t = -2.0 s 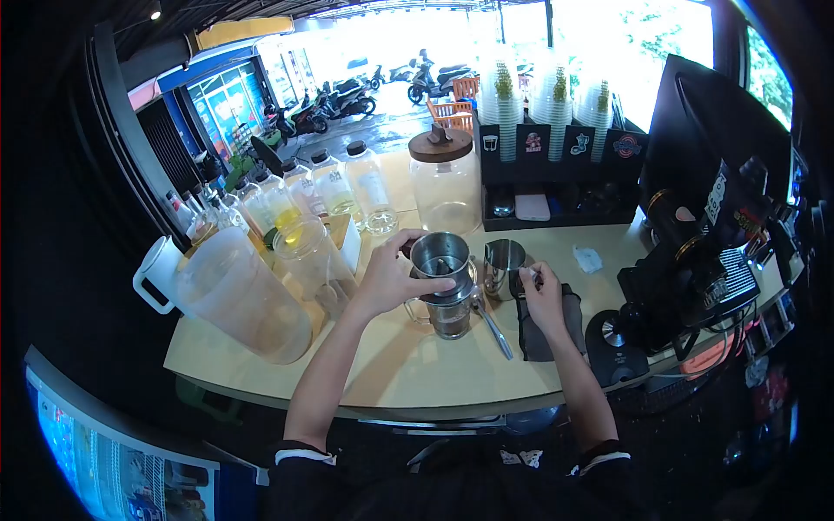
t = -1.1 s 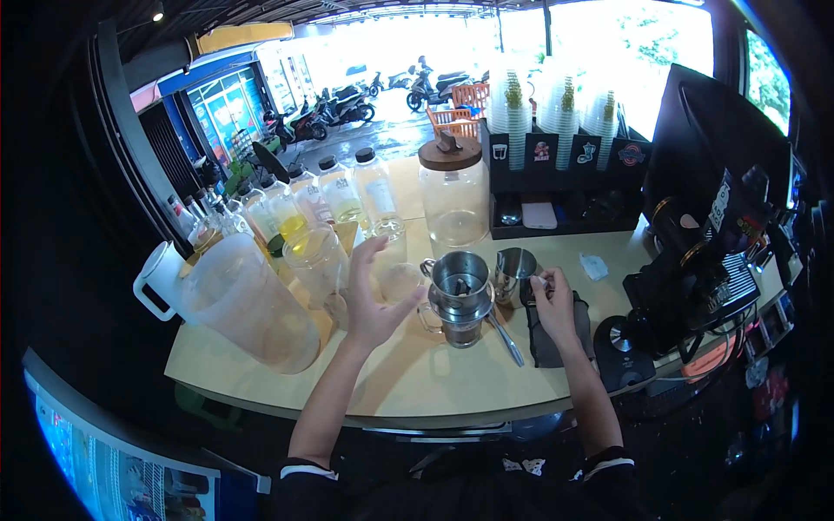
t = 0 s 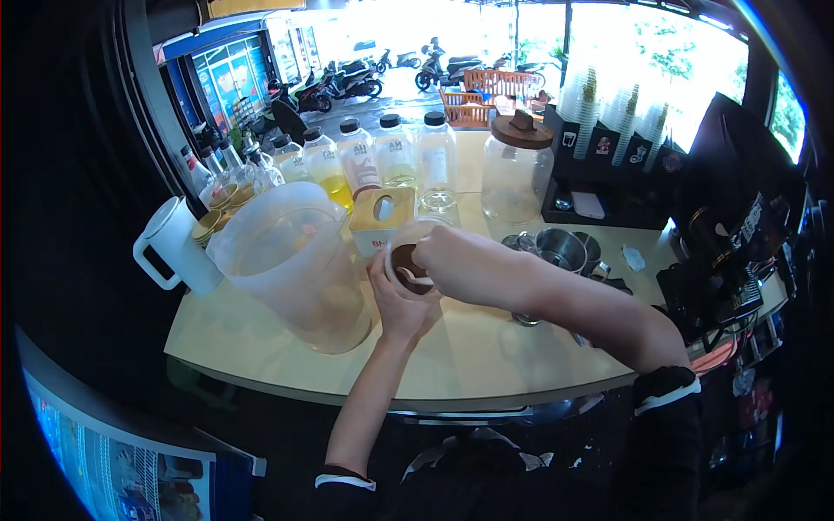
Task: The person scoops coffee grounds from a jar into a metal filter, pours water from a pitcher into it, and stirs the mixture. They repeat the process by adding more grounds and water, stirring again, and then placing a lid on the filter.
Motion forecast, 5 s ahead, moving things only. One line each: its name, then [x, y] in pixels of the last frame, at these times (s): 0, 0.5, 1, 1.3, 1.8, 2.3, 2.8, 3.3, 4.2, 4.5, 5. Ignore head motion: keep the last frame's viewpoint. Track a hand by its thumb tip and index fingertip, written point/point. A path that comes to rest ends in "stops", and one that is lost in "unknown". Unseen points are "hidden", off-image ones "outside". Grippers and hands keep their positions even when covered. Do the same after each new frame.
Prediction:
clear plastic jar of coffee grounds: [413, 264] [423, 289] [420, 281] [425, 260] [434, 255] [441, 271] [441, 268] [446, 258] [442, 258] [442, 258] [429, 252]
white plastic spoon: [414, 276] [424, 276] [435, 277] [442, 277] [462, 259] [463, 261] [464, 262] [465, 264] [476, 264] [481, 263] [514, 230]
left hand: [445, 282]/[389, 243] [434, 277]/[391, 251] [444, 286]/[395, 249] [436, 282]/[385, 244] [436, 288]/[391, 243] [451, 296]/[411, 245] [445, 298]/[408, 243] [442, 295]/[398, 242] [441, 294]/[398, 243] [444, 295]/[401, 243] [442, 292]/[392, 245]
right hand: [428, 269]/[424, 269] [425, 292]/[414, 275] [441, 299]/[435, 293] [468, 264]/[453, 261] [512, 243]/[495, 249] [458, 272]/[453, 267] [461, 272]/[451, 268] [496, 252]/[480, 251] [532, 245]/[512, 249] [530, 248]/[515, 248] [567, 226]/[554, 227]

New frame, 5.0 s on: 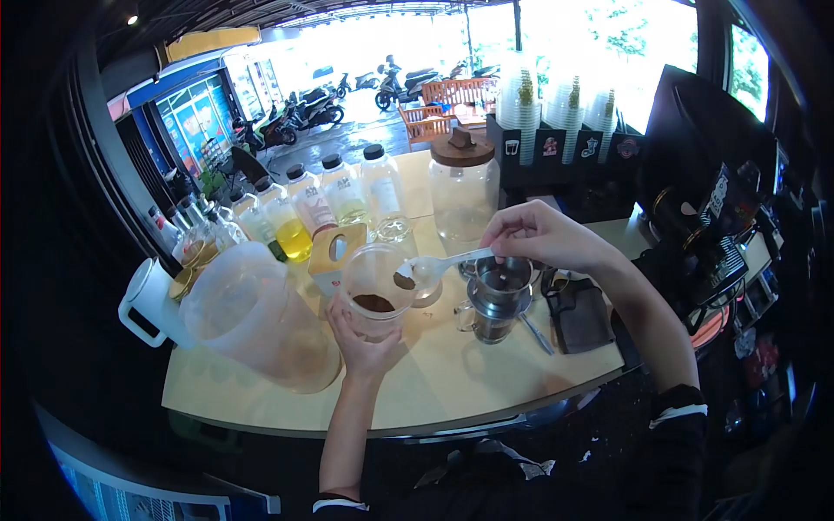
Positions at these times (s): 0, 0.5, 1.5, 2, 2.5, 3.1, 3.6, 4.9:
clear plastic jar of coffee grounds: [377, 290] [350, 288] [345, 289] [346, 287] [351, 284] [356, 275] stops
white plastic spoon: [443, 263] [543, 247] [537, 252] [541, 263] [508, 238] hidden hidden hidden
small steel pitcher: [540, 259] [540, 259] [540, 259] [540, 259] [540, 259] [540, 259] [540, 259] [553, 225]
left hand: [398, 324]/[342, 288] [391, 316]/[335, 290] [384, 317]/[325, 294] [384, 317]/[323, 295] [393, 313]/[332, 286] [388, 309]/[337, 282] [459, 303]/[414, 254] [497, 314]/[474, 271]
right hand: [497, 250]/[486, 252] [580, 245]/[574, 241] [579, 251]/[574, 245] [587, 260]/[581, 255] [563, 228]/[554, 221] [369, 244]/[358, 237] [559, 231]/[560, 224] [560, 195]/[572, 198]

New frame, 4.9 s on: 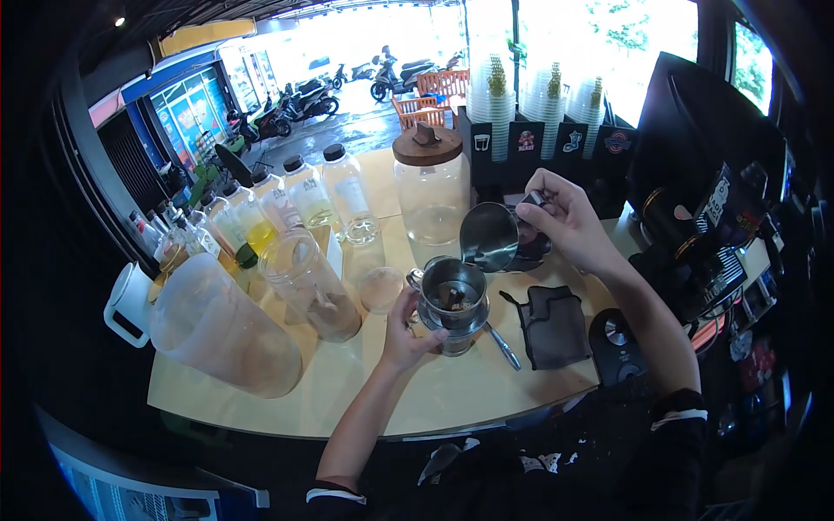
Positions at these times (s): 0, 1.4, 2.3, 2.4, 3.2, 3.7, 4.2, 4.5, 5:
small steel pitcher: [503, 238] [484, 244] [479, 230] [479, 230] [478, 231] [479, 226] [490, 229] [488, 243] [512, 229]
right hand: [516, 201]/[532, 205] [486, 221]/[504, 215] [482, 206]/[501, 198] [482, 205]/[502, 198] [482, 204]/[501, 197] [479, 203]/[496, 194] [495, 207]/[512, 197] [494, 218]/[516, 211] [520, 204]/[537, 202]

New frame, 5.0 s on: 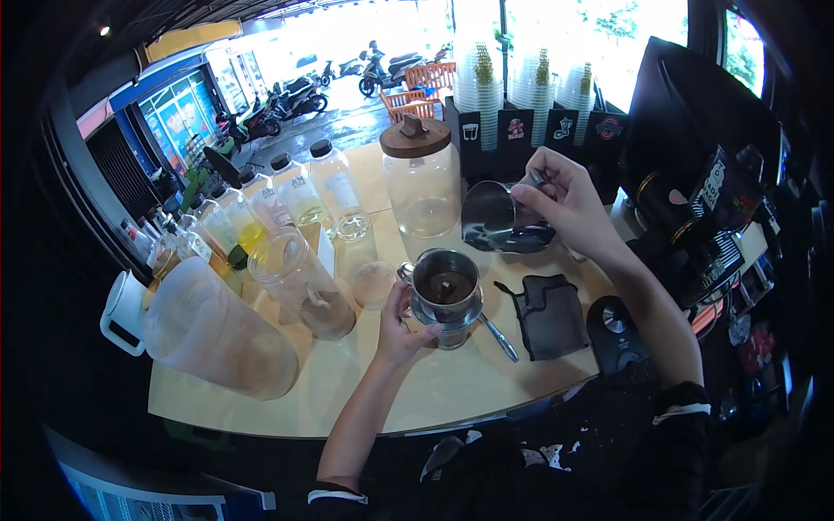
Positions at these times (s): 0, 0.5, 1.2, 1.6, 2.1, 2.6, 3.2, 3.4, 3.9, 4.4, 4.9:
small steel pitcher: [503, 218] [494, 248] stops
metal spoon: [499, 337] [499, 337] [503, 341] [496, 308] [478, 256] [449, 261] [439, 272] [440, 267] [440, 271] [444, 276] [440, 280]
right hand: [510, 192]/[528, 189] [510, 222]/[514, 226] [508, 330]/[493, 325] [507, 330]/[504, 319] [518, 265]/[515, 253] [482, 299]/[472, 278] [481, 310]/[468, 287] [479, 311]/[464, 289] [480, 312]/[462, 290] [481, 319]/[467, 298] [472, 320]/[460, 296]

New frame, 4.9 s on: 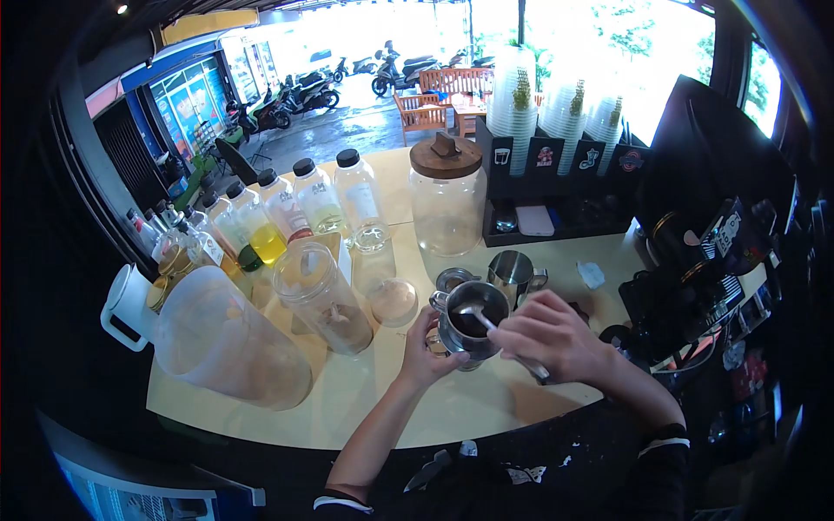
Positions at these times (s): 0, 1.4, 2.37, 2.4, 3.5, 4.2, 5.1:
metal spoon: [490, 326] [505, 317] [502, 340] [503, 336] [493, 301] [489, 321] [492, 315]
right hand: [504, 354]/[499, 335] [508, 341]/[506, 326] [498, 361]/[495, 346] [501, 359]/[497, 345] [502, 321]/[499, 309] [490, 319]/[484, 310] [510, 331]/[497, 320]

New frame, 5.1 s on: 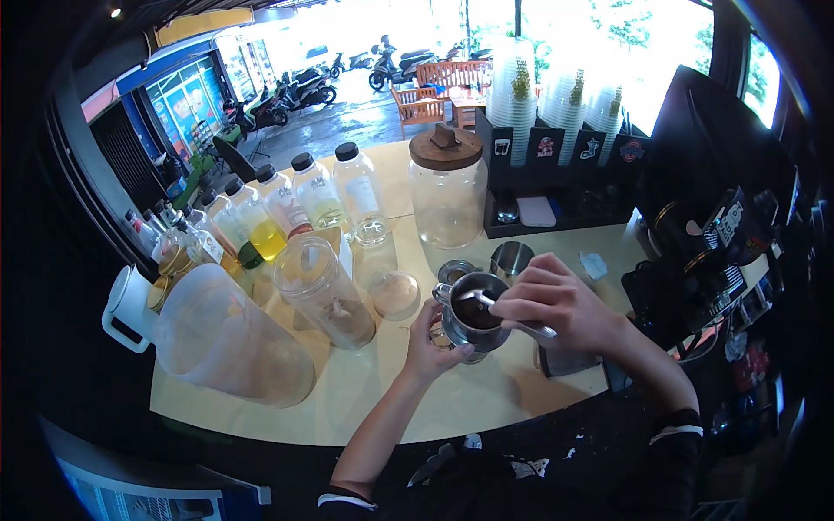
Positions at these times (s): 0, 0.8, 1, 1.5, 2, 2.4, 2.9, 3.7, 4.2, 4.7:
metal spoon: [496, 306] [503, 305] [504, 302] [516, 314] [520, 316] [513, 305] [523, 302] [526, 308] [523, 302] [521, 297]
left hand: [475, 343]/[455, 295] [476, 342]/[455, 294] [476, 343]/[451, 289] [488, 328]/[461, 270] [486, 334]/[476, 268] [484, 339]/[482, 266] [501, 336]/[447, 289] [509, 340]/[465, 271] [486, 342]/[472, 276] [483, 344]/[472, 278]
right hand: [515, 323]/[501, 311] [516, 319]/[500, 306] [521, 318]/[503, 306] [521, 328]/[513, 314] [521, 333]/[516, 320] [525, 321]/[516, 305] [531, 319]/[526, 306] [528, 325]/[524, 307] [529, 325]/[523, 310] [529, 317]/[521, 302]

